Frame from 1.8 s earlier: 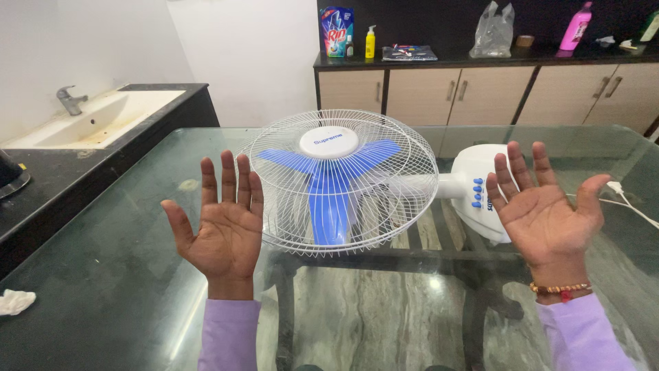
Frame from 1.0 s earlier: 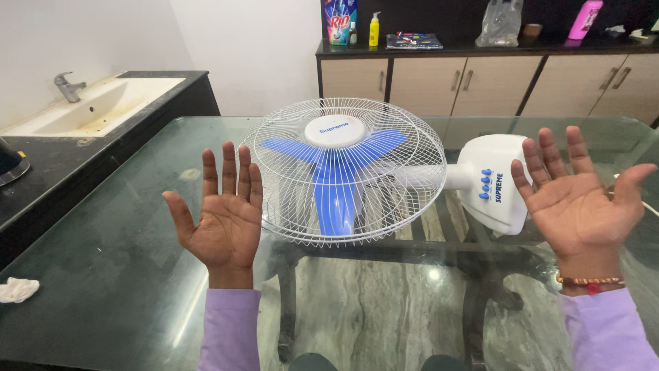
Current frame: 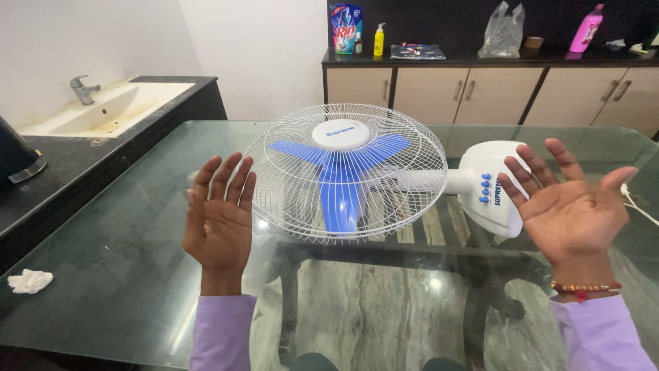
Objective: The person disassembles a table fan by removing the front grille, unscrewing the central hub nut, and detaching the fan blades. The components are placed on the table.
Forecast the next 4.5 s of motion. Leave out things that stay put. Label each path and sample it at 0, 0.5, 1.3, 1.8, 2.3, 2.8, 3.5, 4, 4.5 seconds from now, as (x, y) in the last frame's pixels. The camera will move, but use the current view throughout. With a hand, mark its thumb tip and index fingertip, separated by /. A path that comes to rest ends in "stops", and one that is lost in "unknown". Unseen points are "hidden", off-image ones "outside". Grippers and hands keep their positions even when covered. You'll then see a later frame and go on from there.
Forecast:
white table fan body: (420, 180) (420, 180) (420, 180) (420, 179) (420, 180) (419, 179) (410, 176) (401, 173) (402, 170)
white wire front grille: (341, 134) (341, 134) (341, 134) (339, 132) (339, 133) (338, 133) (331, 130) stops
blue three-blade fan rotor: (341, 162) (341, 162) (341, 162) (339, 161) (340, 161) (339, 161) (331, 158) stops
left hand: (191, 191)/(218, 160) (225, 190)/(210, 168) (235, 159)/(219, 163) (246, 159)/(233, 167) (252, 159)/(229, 163) (260, 158)/(233, 162) (253, 157)/(230, 164) (248, 153)/(230, 159) (250, 152)/(228, 159)
right hand: (637, 169)/(546, 144) (600, 163)/(554, 148) (503, 200)/(553, 159) (491, 210)/(519, 176) (488, 212)/(514, 177) (491, 212)/(511, 179) (477, 203)/(502, 168) (465, 198)/(488, 164) (463, 196)/(492, 164)

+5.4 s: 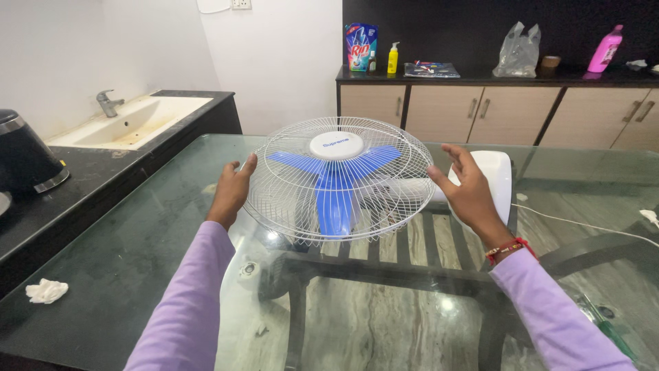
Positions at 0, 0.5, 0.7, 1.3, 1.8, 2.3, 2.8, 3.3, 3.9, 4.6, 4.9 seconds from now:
white wire front grille: (336, 145) (337, 147) (338, 148) (339, 147) (340, 145) (347, 148) (364, 131) (433, 90) (471, 54) (430, 115) (408, 136)
left hand: (253, 157)/(237, 165) (243, 154)/(245, 169) (251, 157)/(250, 169) (254, 160)/(247, 167) (252, 158)/(252, 170) (276, 156)/(258, 171) (281, 143)/(261, 148) (334, 124)/(318, 123) (359, 109)/(354, 103) (253, 95)/(275, 109) (309, 125)/(299, 126)
right hand: (428, 169)/(443, 146) (437, 160)/(421, 171) (434, 163)/(414, 169) (426, 169)/(415, 175) (433, 163)/(425, 171) (442, 165)/(435, 174) (474, 156)/(462, 154) (616, 115)/(617, 79) (592, 106)/outside (465, 200)/(428, 178) (453, 222)/(405, 216)

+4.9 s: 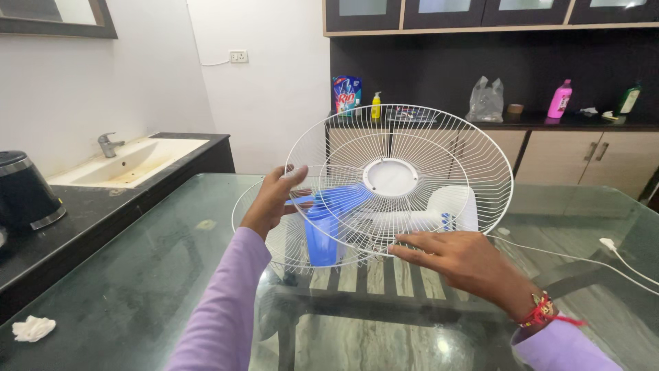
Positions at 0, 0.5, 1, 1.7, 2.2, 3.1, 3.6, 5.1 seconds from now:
white wire front grille: (390, 177) (391, 192) (415, 204) (513, 201) (618, 227) (608, 290) (604, 295) (602, 293)
left hand: (303, 168)/(293, 168) (296, 193)/(290, 178) (323, 191)/(317, 180) (401, 216)/(381, 192) (453, 269)/(428, 222) (429, 262)/(422, 231) (419, 264)/(408, 242) (392, 280)/(390, 257)
right hand: (433, 253)/(389, 248) (469, 222)/(487, 170) (532, 217)/(529, 195) outside outside outside outside outside

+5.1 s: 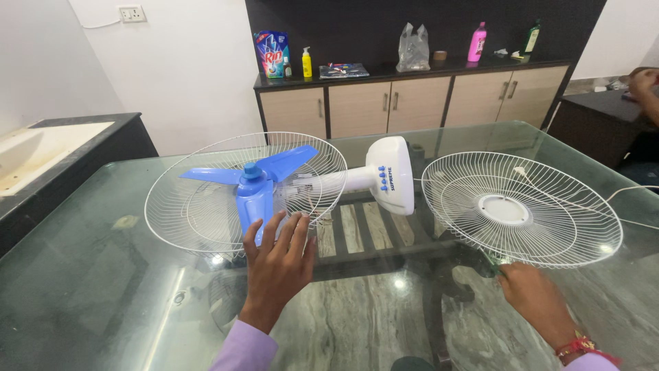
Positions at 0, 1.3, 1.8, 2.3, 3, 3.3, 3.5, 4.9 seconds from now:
green-handled screwdriver: (496, 269) (500, 294) stops
left hand: (310, 237)/(304, 215) (260, 248)/(232, 218) (197, 244)/(161, 219) (143, 236)/(120, 234) (144, 237)/(170, 224) (146, 240)/(170, 224) (147, 241)/(171, 225) (252, 204)/(232, 168)
right hand: (500, 279)/(502, 276) (479, 263)/(495, 257) (409, 221)/(417, 202) (381, 201)/(391, 177) (385, 199)/(397, 181) (387, 203)/(400, 186) (388, 205)/(399, 193) (385, 211)/(400, 193)

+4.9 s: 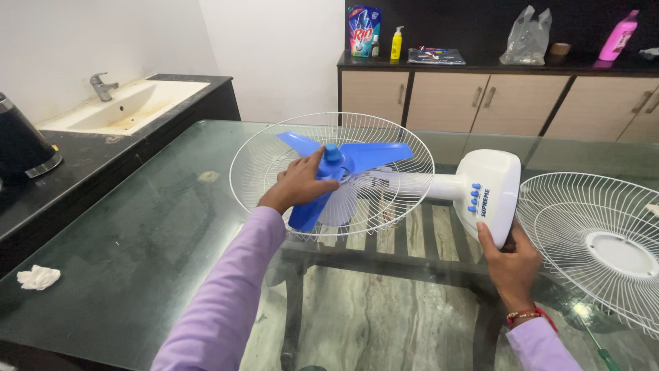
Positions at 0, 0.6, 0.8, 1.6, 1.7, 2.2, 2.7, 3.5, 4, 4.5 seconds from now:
white table fan body: (410, 184) (413, 185) (414, 186) (408, 188) (408, 188) (412, 186) (417, 178) stops
blue three-blade fan rotor: (332, 160) (332, 161) (333, 159) (329, 154) (329, 154) (334, 157) (350, 177) stops
left hand: (336, 188)/(321, 146) (319, 181)/(318, 149) (318, 180)/(318, 162) (280, 182)/(258, 159) (269, 182)/(237, 160) (260, 201)/(229, 179) (252, 193)/(248, 181) (257, 183)/(263, 179) (262, 190)/(263, 184) (264, 207)/(260, 194)
right hand: (482, 227)/(504, 209) (483, 227)/(503, 212) (482, 228)/(506, 207) (511, 210)/(566, 173) (509, 195)/(568, 156) (489, 207)/(515, 163) (502, 207)/(533, 171) (494, 210)/(533, 177) (494, 217)/(536, 184) (502, 222)/(546, 186)

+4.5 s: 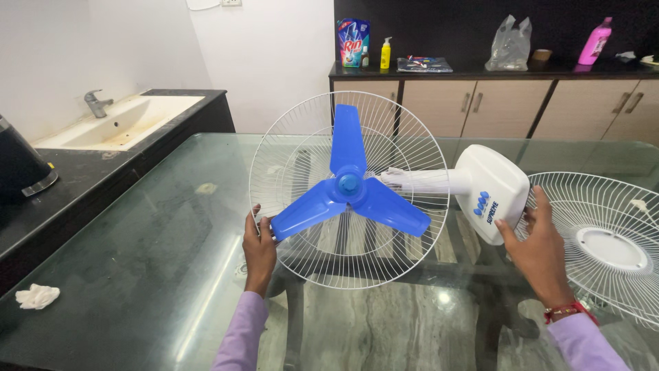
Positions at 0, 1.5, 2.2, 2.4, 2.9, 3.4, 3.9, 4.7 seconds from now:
left hand: (263, 218)/(259, 206) (264, 213)/(261, 205) (262, 217)/(259, 207) (264, 217)/(259, 206) (274, 226)/(254, 214) (273, 225)/(256, 210) (266, 226)/(249, 213) (307, 211)/(290, 191)
right hand: (498, 223)/(537, 187) (449, 235)/(452, 214) (447, 240)/(450, 223) (445, 242)/(447, 224) (447, 241)/(449, 225) (447, 242)/(449, 226) (452, 228)/(458, 210) (433, 242)/(439, 219)

